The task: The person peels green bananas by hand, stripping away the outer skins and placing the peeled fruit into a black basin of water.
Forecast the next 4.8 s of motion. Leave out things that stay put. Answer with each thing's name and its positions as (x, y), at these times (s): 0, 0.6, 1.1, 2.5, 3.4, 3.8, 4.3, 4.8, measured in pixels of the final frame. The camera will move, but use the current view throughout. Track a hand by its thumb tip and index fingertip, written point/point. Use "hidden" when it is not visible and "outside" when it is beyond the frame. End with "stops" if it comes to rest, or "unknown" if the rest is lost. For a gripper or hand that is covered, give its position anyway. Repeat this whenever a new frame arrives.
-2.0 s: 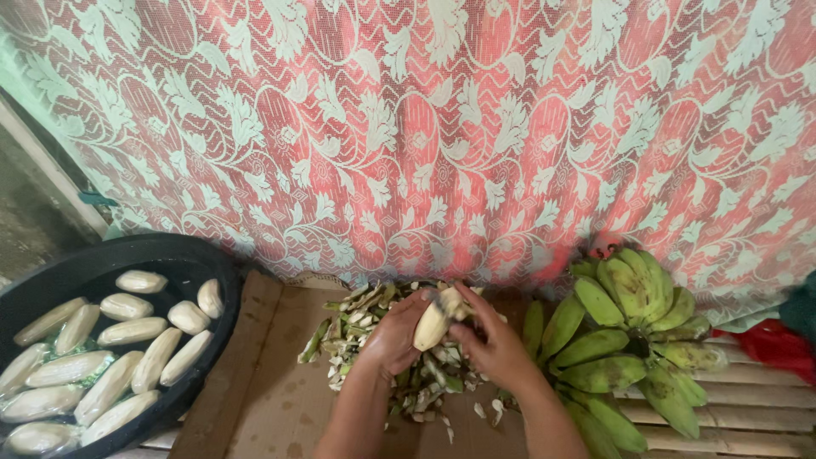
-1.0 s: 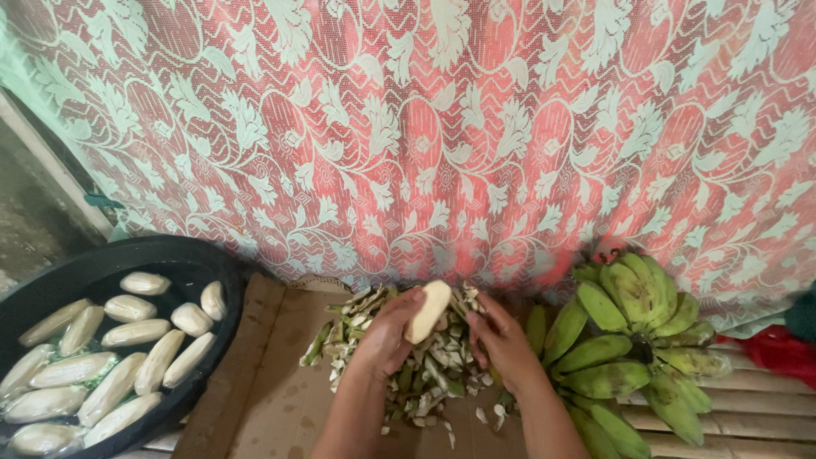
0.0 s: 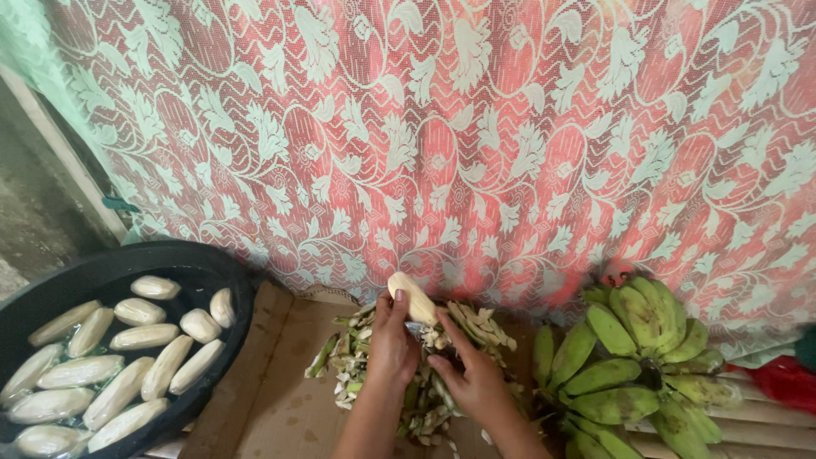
peeled banana: (413, 298) (417, 305) (426, 312) (434, 322) (442, 333) (442, 333) (442, 334) (427, 323)
yellow-handled knife: (444, 349) (473, 343) (458, 343) (453, 359) (486, 334) (494, 334) (492, 344) (467, 347)
left hand: (398, 293)/(403, 285) (399, 291)/(413, 285) (408, 296)/(432, 293) (422, 302)/(436, 298) (435, 309)/(453, 306) (433, 309)/(453, 308) (433, 310)/(452, 312) (417, 302)/(442, 303)
right hand: (431, 361)/(444, 313) (460, 346)/(465, 315) (443, 351)/(451, 306) (442, 372)/(460, 309) (470, 334)/(494, 289) (478, 332)/(487, 303) (482, 334)/(481, 306) (455, 358)/(473, 302)

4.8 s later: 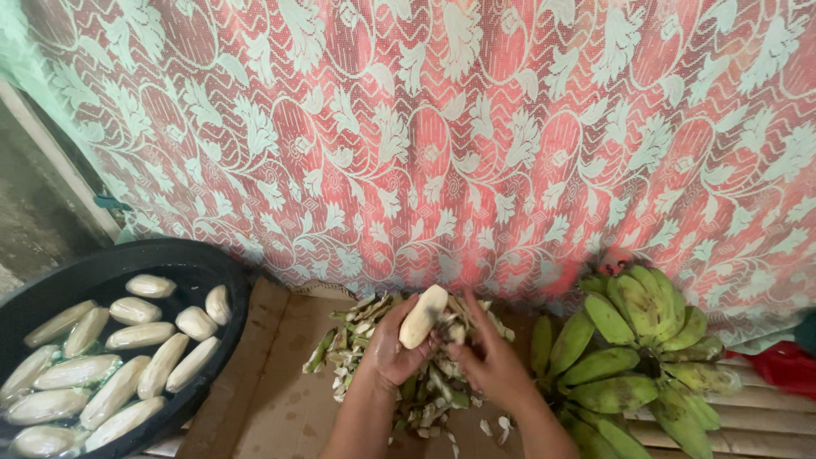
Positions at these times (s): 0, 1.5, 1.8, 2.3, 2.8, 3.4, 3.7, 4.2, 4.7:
peeled banana: (423, 316) (429, 320) (426, 319) (434, 325) (434, 336) (414, 312) (412, 306) (423, 325) (429, 326)
yellow-handled knife: (464, 339) (467, 338) (463, 346) (461, 349) (478, 336) (457, 341) (433, 353) (466, 335) (458, 349)
left hand: (413, 295)/(438, 296) (420, 301)/(439, 291) (414, 300)/(435, 292) (425, 303)/(443, 298) (431, 305)/(450, 307) (402, 290)/(424, 291) (400, 290)/(417, 287) (418, 294)/(436, 295) (423, 303)/(438, 300)
right hand: (452, 351)/(470, 294) (456, 348)/(478, 291) (449, 354)/(470, 293) (446, 358)/(463, 297) (458, 339)/(460, 297) (440, 347)/(451, 297) (420, 366)/(426, 314) (450, 340)/(471, 288) (446, 360)/(456, 301)

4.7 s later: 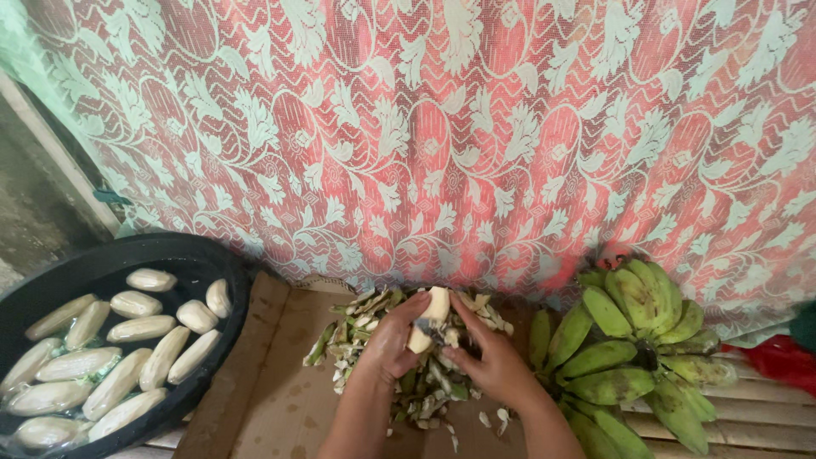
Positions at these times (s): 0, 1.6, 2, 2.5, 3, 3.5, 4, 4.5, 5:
peeled banana: (430, 319) (237, 261) (178, 294) stops
yellow-handled knife: (459, 342) (470, 332) (539, 293) (613, 304) (561, 309) (459, 336) (459, 338) (454, 341) (482, 343)
green banana: (570, 334) (570, 334) (572, 322) (574, 307) (446, 302) (420, 310) (422, 316) (418, 315) (435, 304)
left hand: (424, 297)/(439, 294) (231, 251)/(228, 246) (489, 304)/(493, 298) (581, 341)/(567, 290) (439, 294)/(415, 279) (408, 304)/(407, 298) (415, 311)/(403, 303) (392, 307)/(404, 306) (436, 303)/(428, 280)
right hand: (447, 353)/(457, 295) (448, 330)/(462, 290) (526, 295)/(545, 269) (600, 300)/(614, 281) (551, 305)/(551, 294) (446, 334)/(454, 294) (454, 331)/(456, 299) (439, 340)/(445, 312) (474, 319)/(475, 329)

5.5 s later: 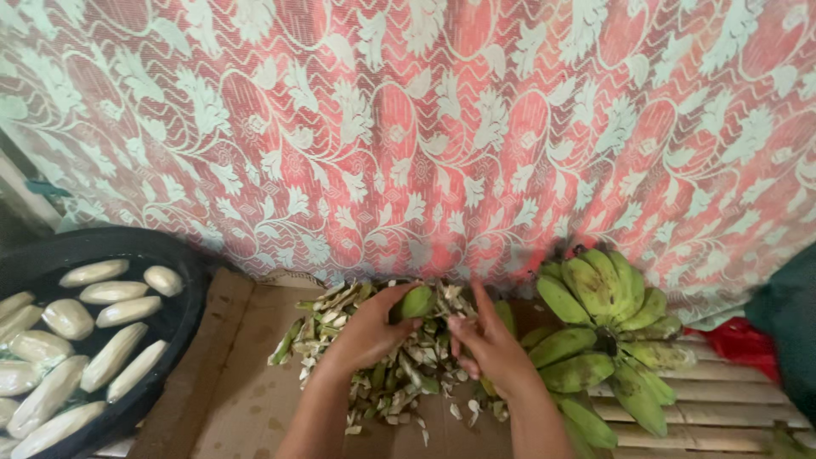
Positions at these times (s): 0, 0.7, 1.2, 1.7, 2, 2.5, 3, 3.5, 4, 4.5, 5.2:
yellow-handled knife: (464, 331) (445, 323) (435, 339) (464, 347) (440, 338) (432, 338) (432, 348) (430, 346) (429, 351) (438, 353) (442, 348)
green banana: (412, 305) (412, 317) (395, 334) (394, 321) (392, 289) (392, 288) (385, 292) (386, 287) (389, 291) (393, 299) (404, 297)
left hand: (419, 325)/(418, 286) (411, 337)/(412, 310) (400, 354)/(399, 328) (391, 348)/(404, 311) (380, 283)/(389, 268) (382, 284)/(393, 268) (374, 281)/(387, 265) (387, 284)/(379, 263) (390, 289)/(381, 262) (393, 294)/(389, 266) (419, 307)/(395, 262)
right hand: (453, 323)/(475, 283) (430, 331)/(431, 304) (414, 341)/(416, 321) (449, 321)/(444, 318) (429, 323)/(437, 289) (420, 324)/(421, 288) (422, 326)/(418, 294) (421, 321)/(422, 296) (419, 325)/(418, 297) (425, 328)/(423, 299) (431, 323)/(427, 302)

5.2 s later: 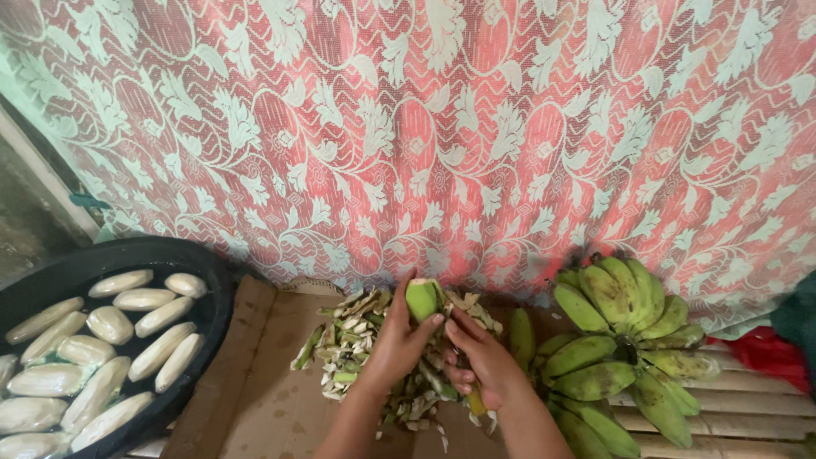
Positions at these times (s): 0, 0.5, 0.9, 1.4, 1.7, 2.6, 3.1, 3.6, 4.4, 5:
yellow-handled knife: (460, 353) (471, 347) (460, 353) (434, 344) (437, 340) (447, 361) (449, 360) (452, 362) (462, 356) (459, 356)
green banana: (425, 302) (414, 303) (389, 296) (403, 299) (404, 301) (408, 302) (414, 303) (410, 305) (425, 305) (425, 307)
left hand: (438, 312)/(413, 269) (423, 314)/(408, 269) (373, 288)/(385, 270) (383, 290)/(397, 273) (392, 290)/(401, 273) (401, 295)/(397, 269) (418, 308)/(406, 276) (411, 310)/(407, 273) (429, 321)/(420, 278) (428, 320)/(422, 281)
right hand: (450, 328)/(445, 308) (466, 317)/(455, 310) (451, 329)/(458, 301) (417, 355)/(422, 304) (421, 343)/(424, 306) (435, 329)/(428, 310) (438, 330)/(434, 307) (438, 334)/(429, 310) (451, 329)/(448, 298) (455, 323)/(445, 301)

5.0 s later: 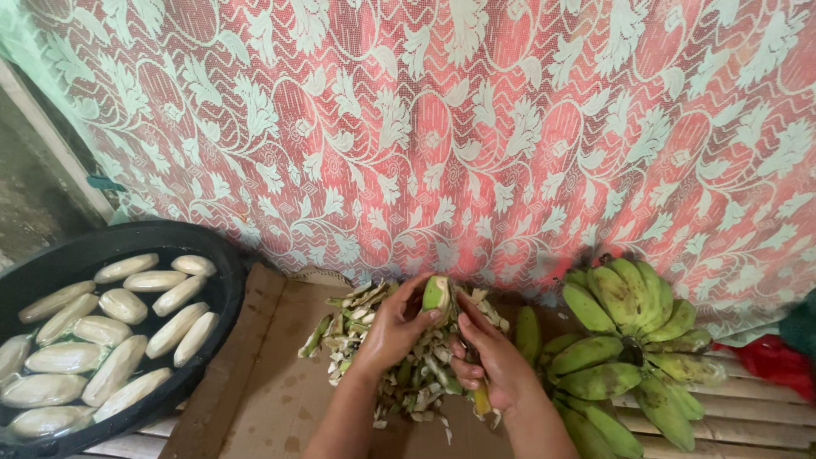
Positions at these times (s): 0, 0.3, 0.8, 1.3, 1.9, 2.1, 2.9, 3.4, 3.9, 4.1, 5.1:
green banana: (436, 300) (439, 297) (429, 295) (422, 288) (429, 294) (429, 293) (428, 301) (438, 303) (433, 290) (435, 291) (426, 292)
left hand: (439, 313)/(433, 274) (441, 309)/(433, 275) (426, 295)/(423, 270) (420, 288)/(409, 268) (416, 286)/(423, 272) (412, 284)/(424, 270) (425, 300)/(430, 277) (436, 307)/(437, 279) (425, 290)/(426, 270) (431, 291)/(426, 270) (425, 289)/(423, 271)
right hand: (466, 317)/(455, 296) (463, 315)/(457, 293) (470, 311)/(458, 295) (453, 318)/(445, 293) (462, 318)/(449, 306) (458, 322)/(448, 303) (459, 320)/(451, 311) (482, 310)/(468, 325) (467, 317)/(454, 299) (461, 320)/(456, 296) (464, 316)/(453, 314)

